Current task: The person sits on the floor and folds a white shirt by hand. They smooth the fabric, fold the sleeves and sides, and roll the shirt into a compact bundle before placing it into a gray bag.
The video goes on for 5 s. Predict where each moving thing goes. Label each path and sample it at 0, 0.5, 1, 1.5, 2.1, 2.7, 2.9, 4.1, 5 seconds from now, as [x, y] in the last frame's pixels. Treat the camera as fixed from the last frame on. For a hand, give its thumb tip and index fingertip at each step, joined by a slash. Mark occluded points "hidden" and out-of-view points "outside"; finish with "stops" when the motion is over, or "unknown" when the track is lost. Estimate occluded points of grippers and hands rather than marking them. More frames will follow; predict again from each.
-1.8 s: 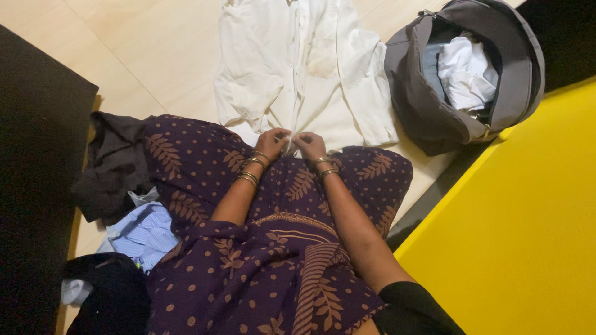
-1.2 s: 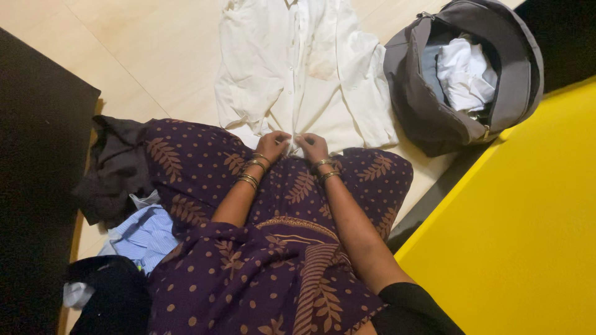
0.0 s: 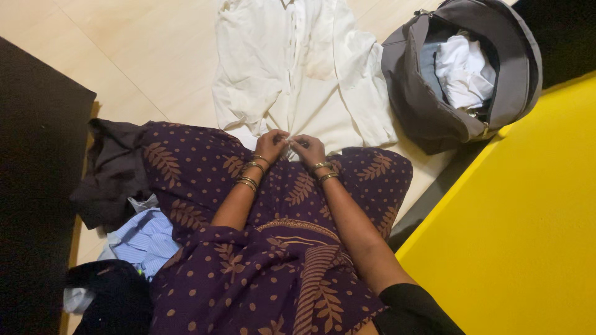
white collared shirt: [294, 73] [294, 74] [294, 74] [291, 75] [292, 87] [290, 86] [290, 90] [292, 103] [292, 102]
left hand: [286, 141]/[286, 135] [286, 143]/[285, 136] [284, 141]/[282, 138] [280, 147]/[280, 145] [286, 159]/[290, 158] [295, 161]/[285, 159] [286, 144]/[284, 128] [283, 154]/[281, 152] [289, 144]/[286, 141]
right hand: [292, 143]/[293, 140] [288, 143]/[292, 143] [286, 145]/[292, 142] [287, 149]/[289, 149] [285, 139]/[300, 126] [286, 131]/[289, 114] [290, 129]/[291, 121] [288, 147]/[292, 144] [293, 140]/[297, 137]

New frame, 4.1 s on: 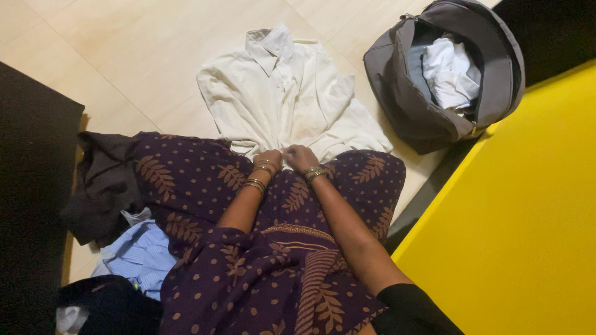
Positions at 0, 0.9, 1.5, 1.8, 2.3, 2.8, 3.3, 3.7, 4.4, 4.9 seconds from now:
left hand: [279, 162]/[277, 160] [284, 151]/[280, 149] [284, 152]/[281, 148] [284, 153]/[282, 146] [284, 151]/[282, 145] [283, 148]/[281, 143] [280, 148]/[278, 144] [283, 147]/[280, 140] [288, 165]/[290, 153] [288, 155]/[274, 155]
right hand: [284, 155]/[287, 152] [288, 148]/[291, 145] [287, 149]/[288, 143] [287, 149]/[289, 143] [287, 149]/[289, 143] [285, 148]/[287, 144] [283, 151]/[286, 143] [287, 149]/[286, 146] [289, 145]/[296, 132] [310, 132]/[310, 120]

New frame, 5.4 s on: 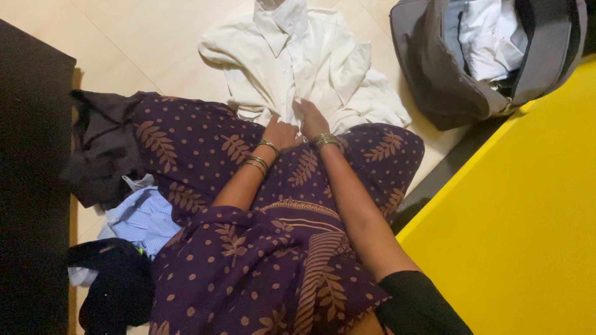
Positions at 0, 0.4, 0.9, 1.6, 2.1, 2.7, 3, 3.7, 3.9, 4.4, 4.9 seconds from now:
white collared shirt: [298, 81] [296, 90] [298, 95] [301, 98] [299, 98] [300, 99] [300, 99] [298, 99] [298, 102] [299, 110] [300, 109]
left hand: [301, 138]/[292, 135] [296, 131]/[289, 133] [296, 128]/[288, 129] [294, 120]/[290, 120] [290, 116]/[288, 115] [290, 119]/[289, 115] [292, 118]/[290, 115] [289, 125]/[290, 120] [290, 129]/[288, 128] [288, 126]/[284, 121] [288, 123]/[286, 123]
right hand: [305, 118]/[295, 100] [299, 128]/[301, 129] [299, 126]/[305, 119] [296, 117]/[300, 116] [297, 115]/[297, 115] [294, 119]/[297, 119] [292, 122]/[296, 119] [296, 124]/[295, 125] [296, 126]/[297, 128] [298, 126]/[301, 114] [297, 117]/[298, 115]

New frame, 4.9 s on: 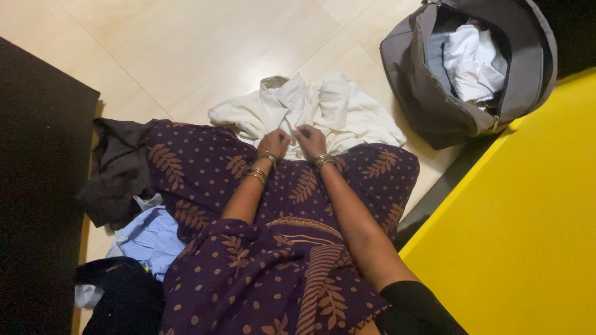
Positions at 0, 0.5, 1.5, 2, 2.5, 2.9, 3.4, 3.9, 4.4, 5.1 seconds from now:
left hand: [288, 138]/[286, 138] [284, 136]/[282, 138] [286, 135]/[285, 132] [289, 133]/[286, 131] [289, 132]/[287, 128] [288, 131]/[285, 128] [288, 128]/[286, 126] [284, 128]/[281, 125] [285, 129]/[282, 125] [269, 125]/[259, 110]
right hand: [296, 132]/[297, 130] [292, 136]/[295, 131] [291, 135]/[292, 132] [290, 139]/[293, 132] [291, 135]/[293, 131] [290, 137]/[293, 132] [288, 134]/[292, 132] [288, 134]/[291, 131] [288, 135]/[291, 132] [281, 142]/[282, 139]

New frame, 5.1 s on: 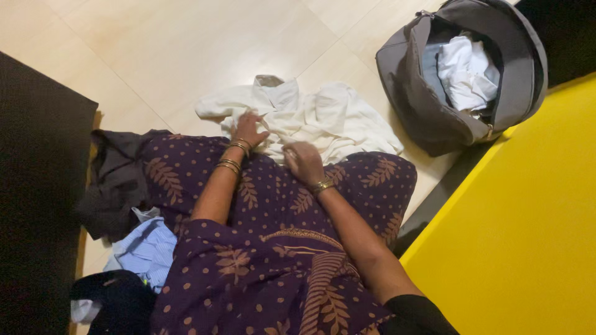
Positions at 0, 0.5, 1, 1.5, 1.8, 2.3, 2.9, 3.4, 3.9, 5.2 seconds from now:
white collared shirt: [302, 126] [294, 120] [300, 86] [297, 81] [302, 80] [300, 85] [303, 90] [276, 90] [268, 98] [262, 106]
left hand: [270, 134]/[260, 120] [217, 129]/[205, 115] [227, 128]/[218, 110] [217, 107]/[195, 73] [223, 112]/[201, 77] [237, 117]/[234, 90] [297, 125]/[297, 124] [54, 145]/[67, 126] [58, 151]/[71, 138] [13, 155]/[20, 165]
right hand: [283, 151]/[283, 148] [292, 162]/[294, 159] [316, 100]/[324, 77] [307, 144]/[333, 115] [315, 140]/[322, 123] [372, 153]/[375, 147] [270, 187]/[262, 173] [310, 142]/[324, 124] [321, 106]/[320, 103] [318, 121]/[322, 113]

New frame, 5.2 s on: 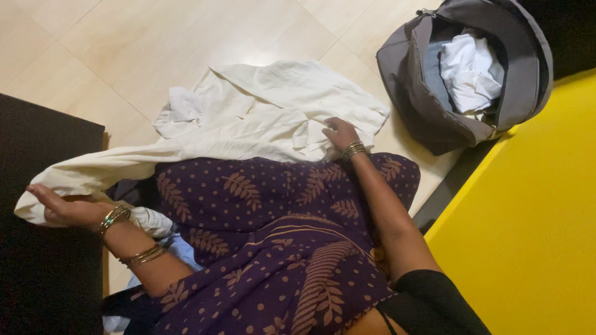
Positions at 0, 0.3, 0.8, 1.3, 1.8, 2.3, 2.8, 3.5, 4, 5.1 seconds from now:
white collared shirt: [268, 119] [267, 116] [270, 128] [299, 146] [200, 188] [269, 228] [310, 67] [250, 61] [246, 69] [257, 60]
left hand: [36, 185]/[43, 192] [49, 181]/[58, 178] [120, 159]/[107, 155] [189, 175]/[179, 170] outside [103, 183]/[83, 171] outside [191, 146]/[179, 147] [226, 155]/[213, 146] [83, 128]/[87, 126]
right hand: [324, 129]/[327, 120] [303, 133]/[312, 126] [474, 160]/[472, 149] [531, 203]/[538, 186] [470, 172]/[475, 160] [514, 146]/[525, 137] [440, 23]/outside [323, 149]/[325, 135] [338, 139]/[349, 130] [360, 132]/[377, 126]

